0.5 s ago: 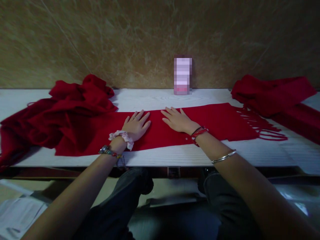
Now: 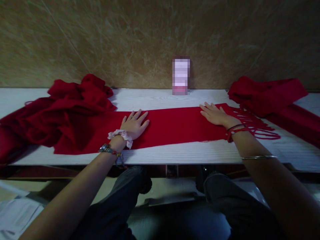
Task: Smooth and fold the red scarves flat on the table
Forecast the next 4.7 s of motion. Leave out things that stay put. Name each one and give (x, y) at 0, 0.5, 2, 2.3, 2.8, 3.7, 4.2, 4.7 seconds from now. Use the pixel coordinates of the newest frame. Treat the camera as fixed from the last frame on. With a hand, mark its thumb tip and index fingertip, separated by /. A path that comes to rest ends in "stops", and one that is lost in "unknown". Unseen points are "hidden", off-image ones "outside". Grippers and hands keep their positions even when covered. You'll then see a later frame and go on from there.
long red fringed scarf: (152, 128) (153, 128) (152, 128) (152, 128) (152, 127) (156, 123) (207, 110) (211, 126)
right hand: (200, 112)/(199, 106) (195, 117)/(191, 109) (173, 143)/(165, 139) (170, 141)/(163, 139) (169, 138)/(169, 141) (174, 133)/(173, 137) (258, 117)/(248, 116) (253, 130)/(244, 127)

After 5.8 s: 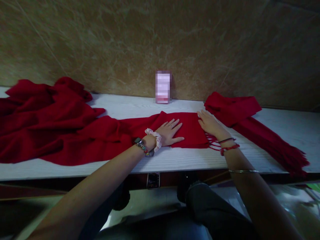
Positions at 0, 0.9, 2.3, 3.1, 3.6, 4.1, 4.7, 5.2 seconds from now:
long red fringed scarf: (156, 123) (152, 124) (147, 125) (145, 127) (146, 135) (136, 137) (132, 130) (131, 128)
right hand: (199, 119)/(197, 112) (192, 130)/(189, 122) (195, 130)/(192, 122) (185, 123)/(184, 116) (178, 124)/(176, 116) (178, 128)/(175, 121) (176, 128)/(174, 121) (169, 127)/(166, 120)

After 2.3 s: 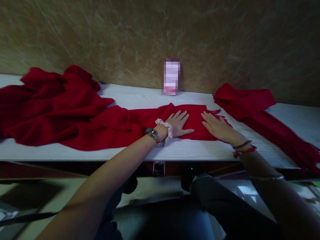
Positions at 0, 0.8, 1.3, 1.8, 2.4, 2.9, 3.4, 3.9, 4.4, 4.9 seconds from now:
long red fringed scarf: (155, 117) (152, 118) (154, 126) (144, 127) (140, 120) (139, 119) (137, 119) stops
left hand: (193, 131)/(188, 116) (191, 131)/(185, 116) (150, 121)/(147, 110) (128, 128)/(129, 120) (118, 128)/(123, 117) (112, 116)/(119, 113) (101, 110)/(105, 109) (116, 127)/(120, 117) (109, 131)/(118, 125) (119, 128)/(124, 124)
right hand: (203, 123)/(200, 115) (193, 115)/(192, 109) (186, 116)/(184, 108) (186, 120)/(183, 113) (184, 120)/(182, 113) (177, 119)/(174, 111) (155, 131)/(152, 126) (157, 135)/(153, 128) (163, 132)/(153, 129) (162, 133)/(153, 131)

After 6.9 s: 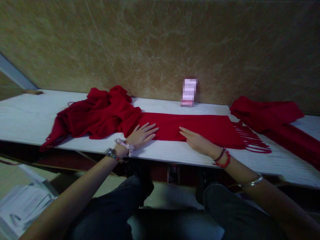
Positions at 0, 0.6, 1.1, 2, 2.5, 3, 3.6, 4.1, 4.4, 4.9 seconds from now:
long red fringed scarf: (161, 127) (164, 127) (168, 127) (166, 127) (167, 120) (171, 125) (169, 126) (168, 126) (168, 127) (172, 124)
left hand: (153, 136)/(158, 130) (158, 132)/(161, 126) (164, 124)/(166, 118) (163, 124)/(163, 117) (174, 141)/(179, 131) (158, 132)/(170, 133) (151, 130)/(165, 134) (144, 134)/(161, 136) (141, 136)/(159, 138) (167, 131)/(171, 129)
right hand: (188, 139)/(177, 133) (182, 144)/(177, 133) (183, 147)/(176, 138) (187, 127)/(186, 120) (194, 130)/(193, 122) (191, 140)/(187, 127) unknown

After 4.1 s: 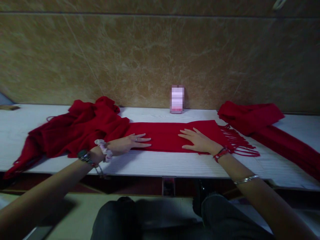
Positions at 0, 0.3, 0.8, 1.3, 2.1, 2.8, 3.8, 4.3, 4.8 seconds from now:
left hand: (132, 147)/(151, 147) (129, 149)/(149, 149) (157, 142)/(162, 138) (158, 145)/(157, 131) (158, 145)/(154, 130) (157, 145)/(154, 130) (159, 142)/(155, 131) (153, 131)/(152, 124) (163, 128)/(162, 122)

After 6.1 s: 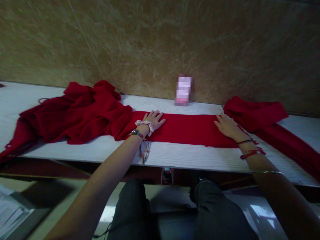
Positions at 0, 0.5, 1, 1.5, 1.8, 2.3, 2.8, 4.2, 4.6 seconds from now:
long red fringed scarf: (165, 129) (164, 129) (156, 128) (148, 126) (150, 126) (148, 126) (153, 127) (155, 127) (156, 126)
left hand: (165, 119)/(162, 113) (165, 120)/(163, 114) (139, 119)/(141, 113) (101, 108)/(101, 105) (135, 119)/(138, 111) (124, 119)/(128, 114) (148, 124)/(152, 118) (151, 120)/(151, 114) (151, 120)/(149, 113)
right hand: (215, 121)/(215, 116) (173, 131)/(172, 123) unknown

